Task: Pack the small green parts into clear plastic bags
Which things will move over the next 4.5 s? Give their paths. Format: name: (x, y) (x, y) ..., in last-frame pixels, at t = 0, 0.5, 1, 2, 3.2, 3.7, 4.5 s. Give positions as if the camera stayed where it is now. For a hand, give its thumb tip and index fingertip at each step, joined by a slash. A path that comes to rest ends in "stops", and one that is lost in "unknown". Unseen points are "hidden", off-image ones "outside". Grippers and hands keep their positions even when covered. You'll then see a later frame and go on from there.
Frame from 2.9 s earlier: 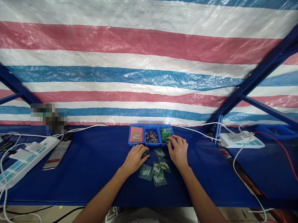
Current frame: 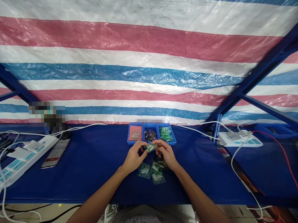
left hand: (147, 149)/(149, 146) (146, 147)/(145, 151) (145, 150)/(147, 142) (147, 149)/(146, 150) stops
right hand: (157, 147)/(153, 144) (154, 146)/(153, 147) (154, 144)/(156, 143) (151, 148)/(153, 151) (152, 148)/(152, 152) stops

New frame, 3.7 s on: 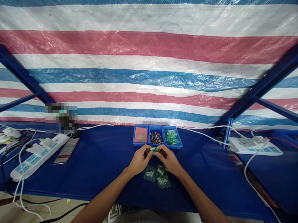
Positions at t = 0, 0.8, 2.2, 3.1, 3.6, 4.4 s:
left hand: (153, 151)/(153, 152) (154, 151)/(153, 153) (154, 152)/(153, 154) (154, 153)/(153, 155) (152, 153)/(151, 153) (150, 158)/(150, 161)

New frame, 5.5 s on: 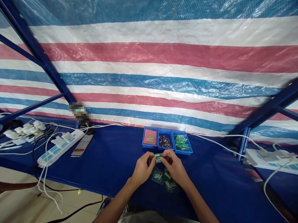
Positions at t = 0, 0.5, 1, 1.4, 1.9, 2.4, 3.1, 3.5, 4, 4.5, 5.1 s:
clear bag of small green parts: (158, 158) (161, 158) (161, 154) (161, 153) (161, 155) (165, 156) (172, 158) (172, 158) (172, 158) hidden hidden
clear bag of small green parts: (157, 176) (157, 176) (157, 176) (157, 176) (157, 176) (157, 176) (161, 175) (159, 169) (160, 162) (162, 158) (161, 156)
left hand: (155, 158)/(155, 160) (157, 158)/(157, 160) (156, 154)/(161, 151) (159, 156)/(162, 153) (157, 153)/(160, 152) (161, 157)/(163, 155) (169, 175)/(161, 169) (163, 162)/(160, 161) (157, 154)/(161, 155) (159, 154)/(162, 156) (162, 157)/(161, 157)
right hand: (162, 157)/(164, 157) (163, 157)/(166, 157) (166, 154)/(163, 152) (166, 155)/(164, 154) (167, 154)/(165, 155) (166, 157)/(165, 156) (187, 151)/(184, 148) (185, 151)/(182, 146) (183, 151)/(183, 145) (165, 158)/(164, 157) (165, 158)/(163, 160)

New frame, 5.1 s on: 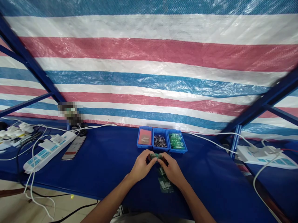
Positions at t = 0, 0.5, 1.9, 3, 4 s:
clear bag of small green parts: (156, 157) (156, 155) (157, 157) (156, 154) (166, 158)
left hand: (156, 158)/(155, 157) (153, 155)/(154, 155) (152, 155)/(156, 151) (150, 153)/(154, 148) (159, 162)/(159, 159)
right hand: (159, 158)/(158, 160) (162, 157)/(160, 157) (164, 155)/(163, 154) (163, 156)/(160, 156) (177, 152)/(175, 150)

